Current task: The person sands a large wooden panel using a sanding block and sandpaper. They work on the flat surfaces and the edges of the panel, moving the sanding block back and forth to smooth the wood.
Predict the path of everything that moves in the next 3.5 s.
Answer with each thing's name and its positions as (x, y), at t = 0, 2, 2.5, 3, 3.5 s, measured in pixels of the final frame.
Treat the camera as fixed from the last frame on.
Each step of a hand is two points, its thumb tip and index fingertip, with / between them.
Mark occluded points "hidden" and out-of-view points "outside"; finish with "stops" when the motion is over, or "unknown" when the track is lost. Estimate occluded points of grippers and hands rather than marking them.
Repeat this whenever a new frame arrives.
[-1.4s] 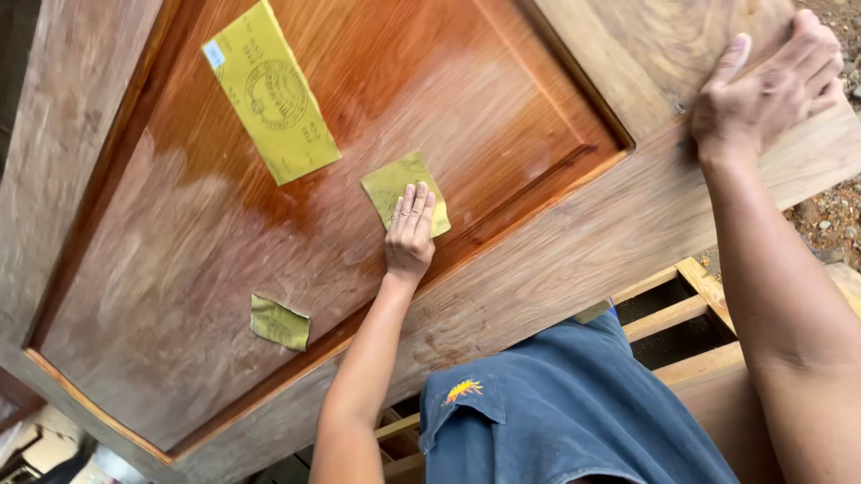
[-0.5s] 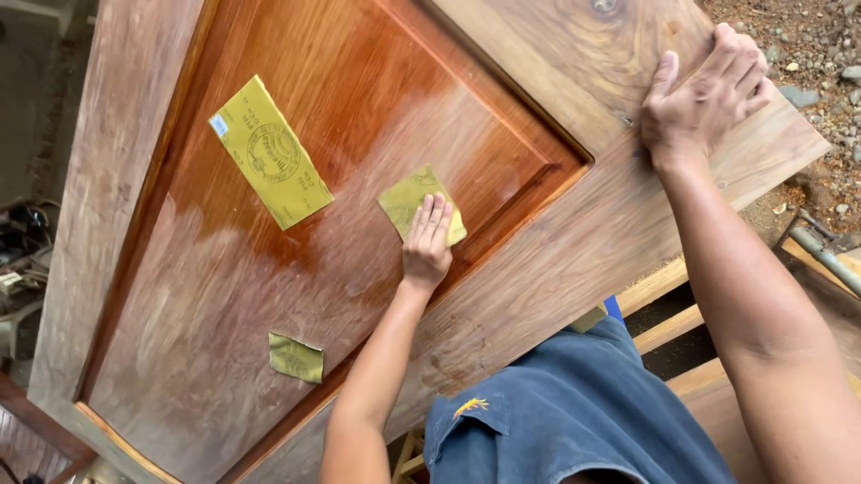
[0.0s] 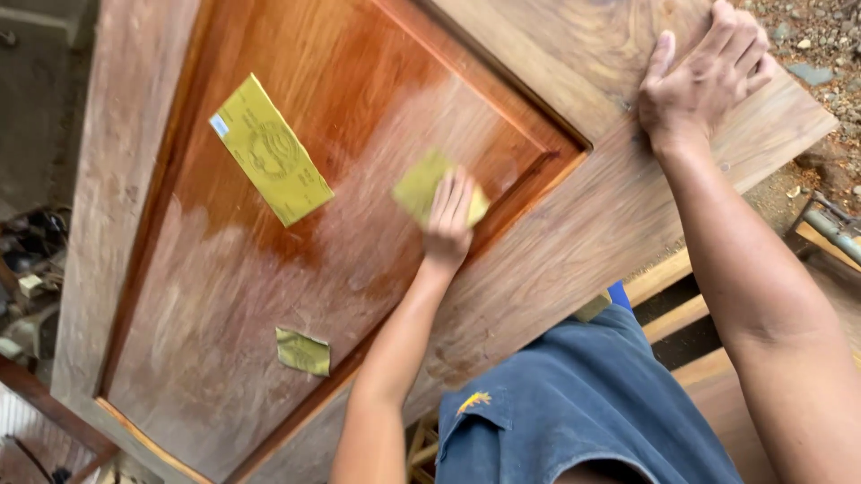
yellow square sandpaper piece with grey grit side: (439, 192) (491, 170) (452, 211) (444, 223) (451, 195)
left hand: (454, 215)/(469, 181) (513, 192)/(528, 171) (463, 237)/(483, 211) (462, 243)/(477, 226) (466, 212)/(481, 186)
right hand: (665, 37)/(713, 9) (667, 58)/(696, 39) (666, 33)/(725, 16) (662, 39)/(739, 14) (662, 38)/(735, 16)

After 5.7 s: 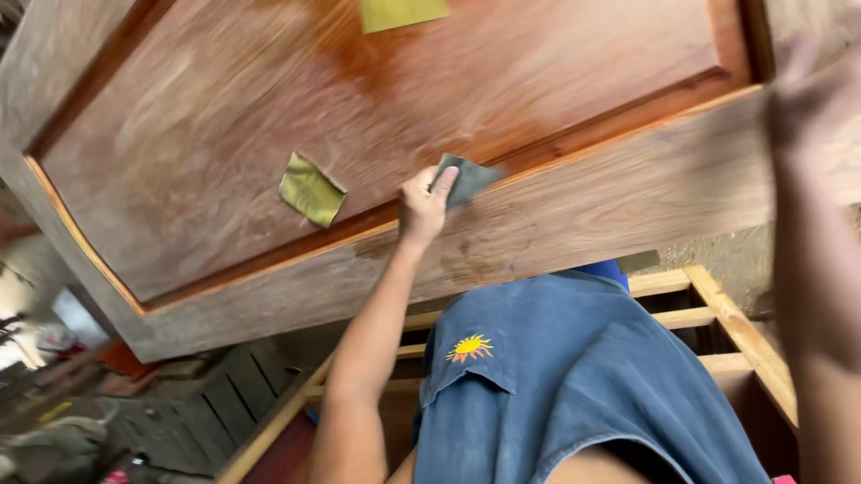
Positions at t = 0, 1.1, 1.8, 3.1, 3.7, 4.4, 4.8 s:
yellow square sandpaper piece with grey grit side: (461, 180) (502, 133) (362, 189) (504, 91) (418, 116) (284, 158) (286, 163)
left hand: (454, 169)/(454, 176) (323, 211)/(300, 206) (312, 215)/(292, 207) (308, 216)/(288, 208) stops

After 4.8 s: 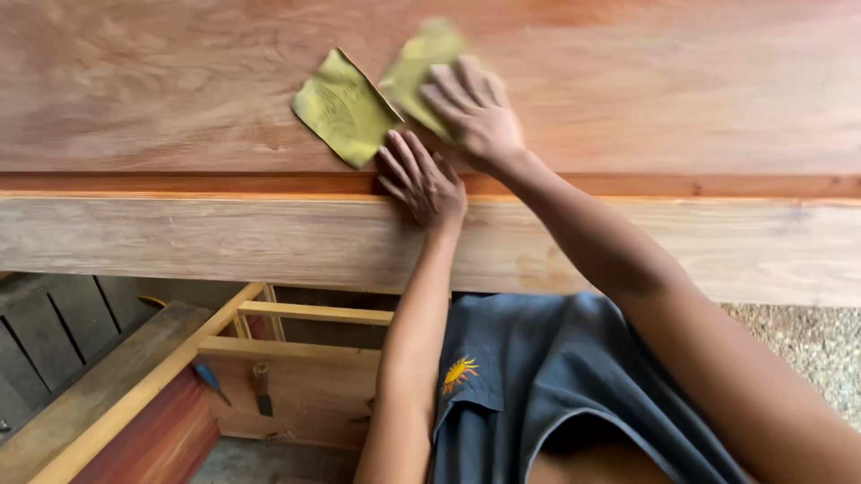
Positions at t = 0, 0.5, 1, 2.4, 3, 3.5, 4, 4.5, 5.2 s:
yellow square sandpaper piece with grey grit side: (430, 77) (447, 136) (487, 160) (803, 109) (644, 76) (620, 149) (730, 175) outside outside
left hand: (438, 161)/(406, 140) (383, 170)/(357, 153) (387, 177)/(367, 155) (395, 170)/(371, 148) (438, 173)/(431, 154) outside (835, 345)/outside outside outside
right hand: (465, 134)/(442, 96) (473, 181)/(459, 162) (526, 207)/(496, 177) (757, 155)/(758, 118) (645, 146)/(637, 86) (647, 195)/(641, 153) (752, 206)/(744, 207) outside outside

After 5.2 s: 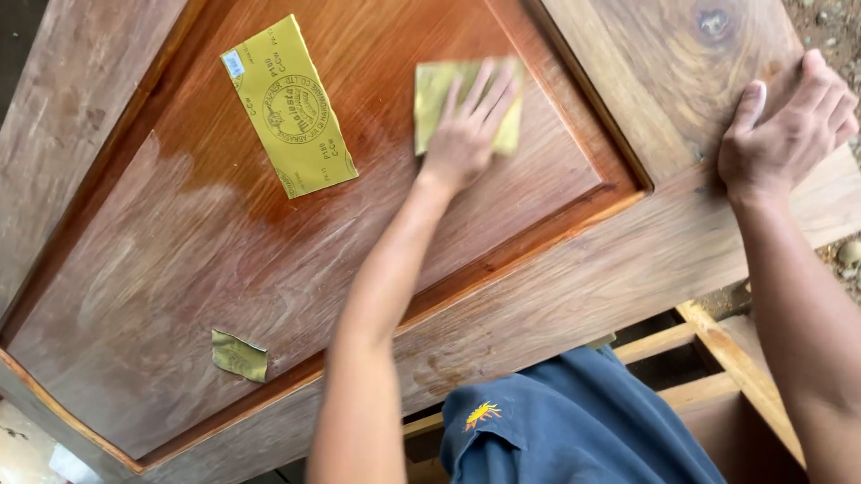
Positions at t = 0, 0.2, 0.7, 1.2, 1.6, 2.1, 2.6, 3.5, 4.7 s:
yellow square sandpaper piece with grey grit side: (467, 106) (419, 171) (482, 119) (488, 96) (466, 100) (411, 159) (384, 221) (482, 265) (581, 206)
left hand: (481, 130)/(506, 88) (442, 183)/(469, 144) (493, 147)/(527, 103) (498, 124)/(530, 81) (474, 127)/(507, 83) (434, 168)/(460, 135) (418, 227)/(432, 187) (504, 280)/(515, 265) (605, 213)/(626, 195)
right hand: (753, 84)/(811, 54) (754, 84)/(810, 57) (757, 91)/(821, 62) (760, 92)/(818, 66) (762, 90)/(821, 66) (763, 88)/(821, 63) (763, 87)/(823, 59) (761, 109)/(771, 128) (761, 81)/(820, 65)

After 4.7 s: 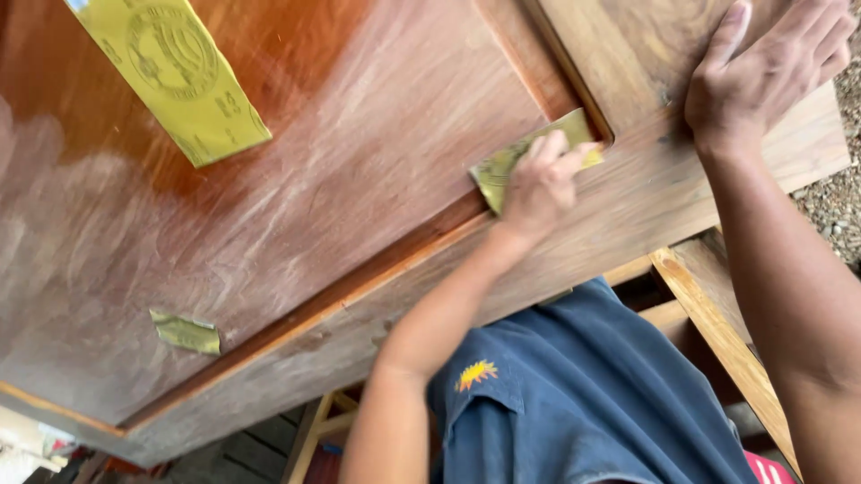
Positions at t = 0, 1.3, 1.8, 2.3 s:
yellow square sandpaper piece with grey grit side: (535, 160) (540, 177) (532, 183) (561, 167)
left hand: (562, 168)/(586, 145) (555, 179)/(560, 149) (547, 179)/(571, 157) (611, 166)/(608, 148)

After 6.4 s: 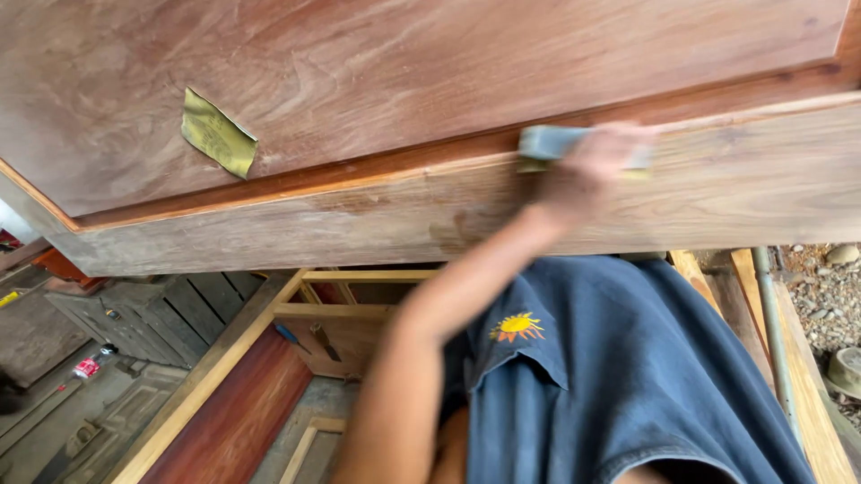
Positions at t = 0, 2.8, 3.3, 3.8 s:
yellow square sandpaper piece with grey grit side: (579, 151) (560, 139) (579, 124) (715, 101)
left hand: (616, 167)/(635, 143) (604, 142)/(610, 139) (634, 130)/(639, 126) (786, 109)/(810, 108)

